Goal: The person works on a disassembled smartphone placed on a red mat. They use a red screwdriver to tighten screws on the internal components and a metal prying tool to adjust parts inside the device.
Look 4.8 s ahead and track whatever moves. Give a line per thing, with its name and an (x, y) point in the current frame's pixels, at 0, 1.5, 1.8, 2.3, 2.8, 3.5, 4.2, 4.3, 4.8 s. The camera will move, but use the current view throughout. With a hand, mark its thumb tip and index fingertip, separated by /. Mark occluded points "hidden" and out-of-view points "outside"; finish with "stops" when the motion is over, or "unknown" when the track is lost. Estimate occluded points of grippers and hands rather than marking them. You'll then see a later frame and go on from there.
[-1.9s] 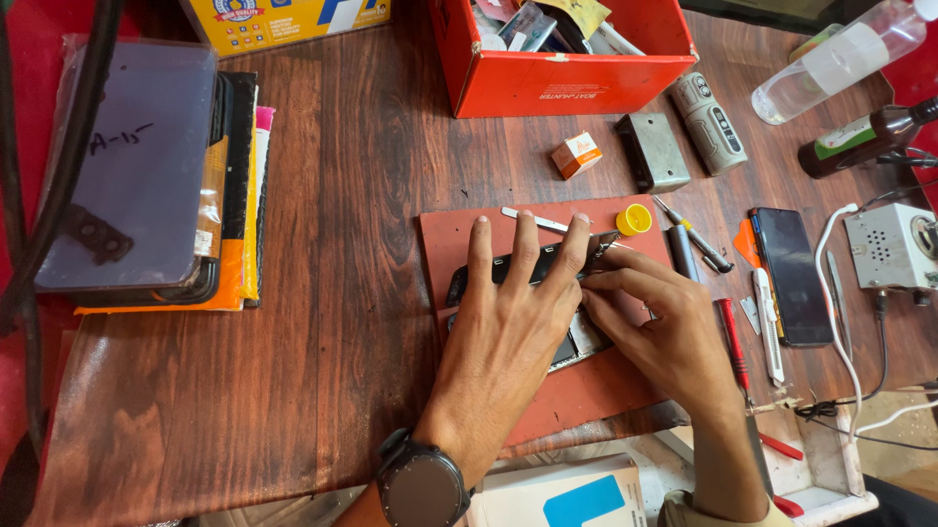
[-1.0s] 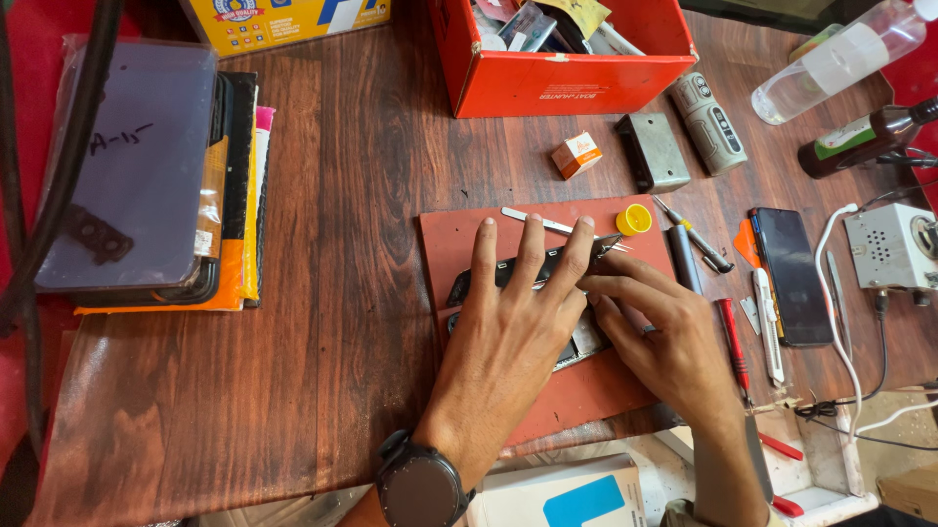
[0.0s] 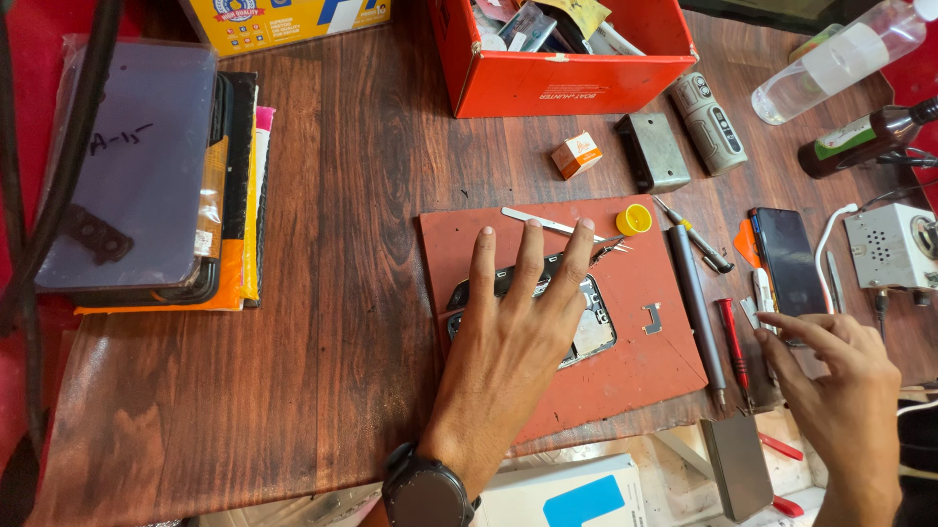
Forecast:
small metal bracket: (652, 318) (608, 331) (611, 333) (597, 328) hidden hidden hidden hidden hidden
left hand: (549, 320)/(549, 294) (566, 310)/(587, 248) (565, 315)/(588, 251) (577, 325)/(588, 251) (567, 317)/(586, 254) (570, 317)/(587, 253) (576, 319)/(563, 289) (567, 316)/(553, 291) (565, 318)/(545, 314)
right hand: (761, 336)/(769, 313) (625, 357)/(625, 319) (626, 356)/(629, 320) (587, 341)/(603, 306) (590, 322)/(593, 290) (591, 316)/(588, 291) (585, 315)/(584, 277) (584, 318)/(589, 270) (588, 316)/(591, 286)

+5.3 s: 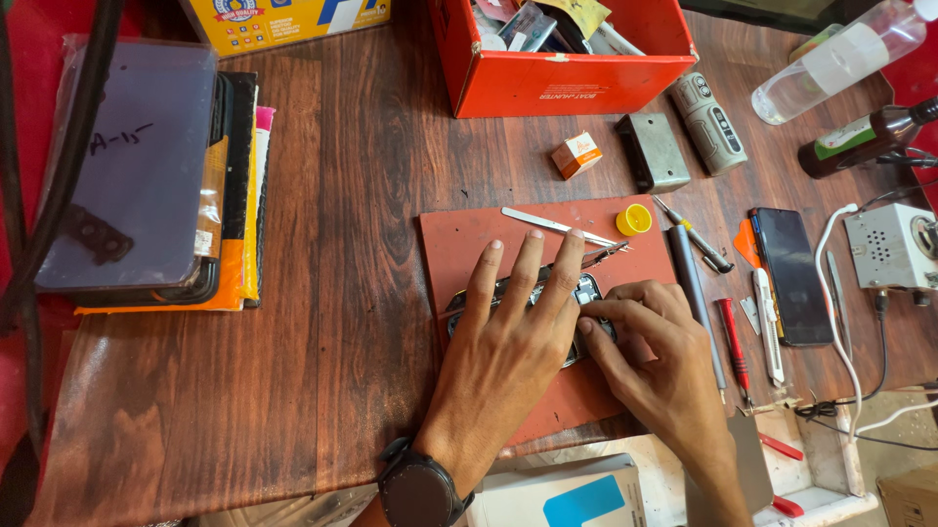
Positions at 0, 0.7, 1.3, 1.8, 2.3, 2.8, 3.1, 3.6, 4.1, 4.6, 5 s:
left hand: (565, 317)/(548, 301) (561, 317)/(560, 270) (558, 315)/(555, 279) (559, 315)/(553, 284) (555, 314)/(558, 272) (568, 320)/(557, 304) (568, 315)/(558, 298) (569, 321)/(564, 304) (567, 319)/(560, 303) (568, 313)/(563, 296) (562, 308)/(582, 257)
right hand: (587, 328)/(589, 304) (584, 329)/(587, 303) (593, 326)/(596, 297) (589, 329)/(586, 301) (593, 321)/(590, 304) (611, 313)/(606, 313) (613, 308)/(608, 305) (610, 306)/(606, 298) (615, 324)/(617, 302) (603, 322)/(601, 305) (585, 335)/(585, 309)

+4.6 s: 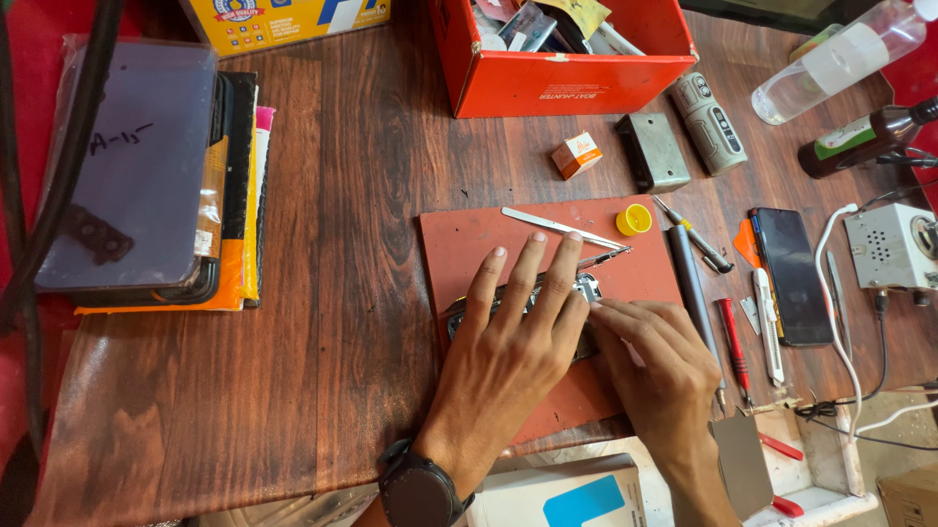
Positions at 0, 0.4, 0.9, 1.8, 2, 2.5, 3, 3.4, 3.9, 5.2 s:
left hand: (568, 313)/(562, 296) (561, 308)/(581, 257) (561, 312)/(590, 253) (558, 320)/(556, 302) (559, 325)/(555, 308) (566, 331)/(555, 313) (562, 333)/(556, 312) (566, 334)/(557, 315) (563, 333)/(558, 309) (562, 338)/(561, 299)
right hand: (603, 322)/(601, 305) (584, 334)/(585, 309) (584, 334)/(586, 305) (591, 323)/(585, 297) (594, 331)/(584, 300) (593, 331)/(585, 303) (591, 332)/(582, 307) (591, 332)/(584, 295) (587, 337)/(579, 303) (581, 344)/(579, 309)

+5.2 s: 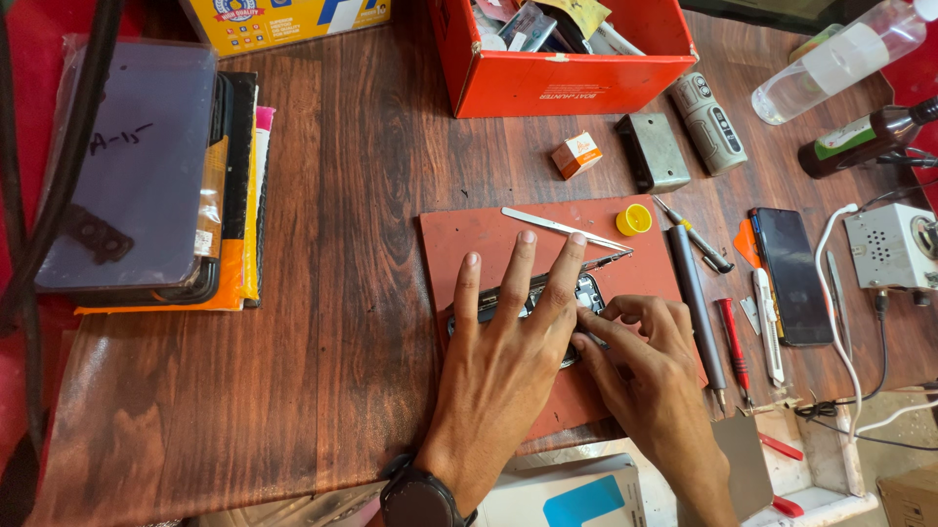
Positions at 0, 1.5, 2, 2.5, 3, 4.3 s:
red precision screwdriver: (736, 348) (736, 348) (736, 348) (736, 348) (736, 348) (681, 330)
left hand: (562, 338)/(561, 299) (559, 338)/(563, 299) (567, 329)/(566, 290) (561, 330)/(562, 287) (564, 330)/(554, 321) (606, 352)/(589, 341)
right hand: (580, 344)/(579, 309) (577, 354)/(580, 312) (585, 364)/(584, 315) (603, 373)/(609, 319) (800, 373)/(816, 354) (685, 339)/(722, 299)

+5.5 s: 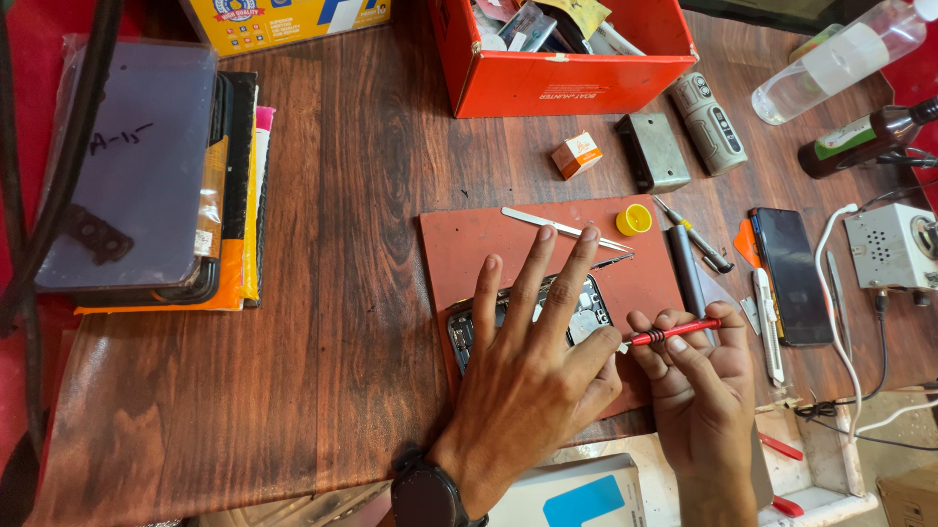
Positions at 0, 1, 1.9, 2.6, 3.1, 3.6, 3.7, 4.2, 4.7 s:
red precision screwdriver: (671, 332) (697, 341) (699, 342) (699, 342) (698, 340) (696, 336) (696, 336) (697, 337) (711, 336)
left hand: (607, 368)/(599, 351) (620, 359)/(611, 345) (609, 365)/(605, 340) (605, 359)/(597, 344) (595, 350)/(595, 343) (594, 350)/(600, 340) (594, 350)/(598, 340) (603, 358)/(595, 335) (594, 352)/(570, 298)
right hand: (676, 345)/(705, 307) (705, 348)/(741, 312) (699, 349)/(746, 320) (695, 348)/(750, 321) (694, 345)/(754, 311) (691, 339)/(755, 301) (691, 340)/(756, 302) (687, 342)/(754, 303) (708, 337)/(790, 311)

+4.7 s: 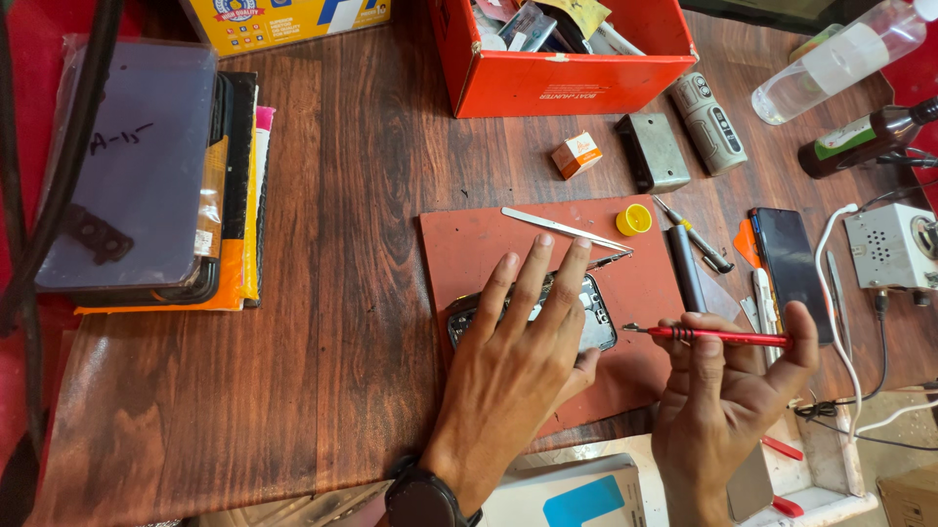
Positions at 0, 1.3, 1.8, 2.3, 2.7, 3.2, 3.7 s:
red precision screwdriver: (711, 335) (647, 265) (646, 263) (644, 263) (644, 263) (646, 258) hidden
left hand: (594, 351)/(569, 297) (594, 336)/(578, 274) (608, 366)/(561, 312) (605, 369)/(568, 305) (591, 359)/(572, 306) (490, 334)/(510, 269) (459, 328)/(485, 251)
right hand: (708, 337)/(790, 311) (620, 272)/(614, 251) (620, 269)/(617, 253) (620, 272)/(613, 252) (620, 273)/(614, 251) (634, 273)/(624, 240) (831, 195)/(839, 160)

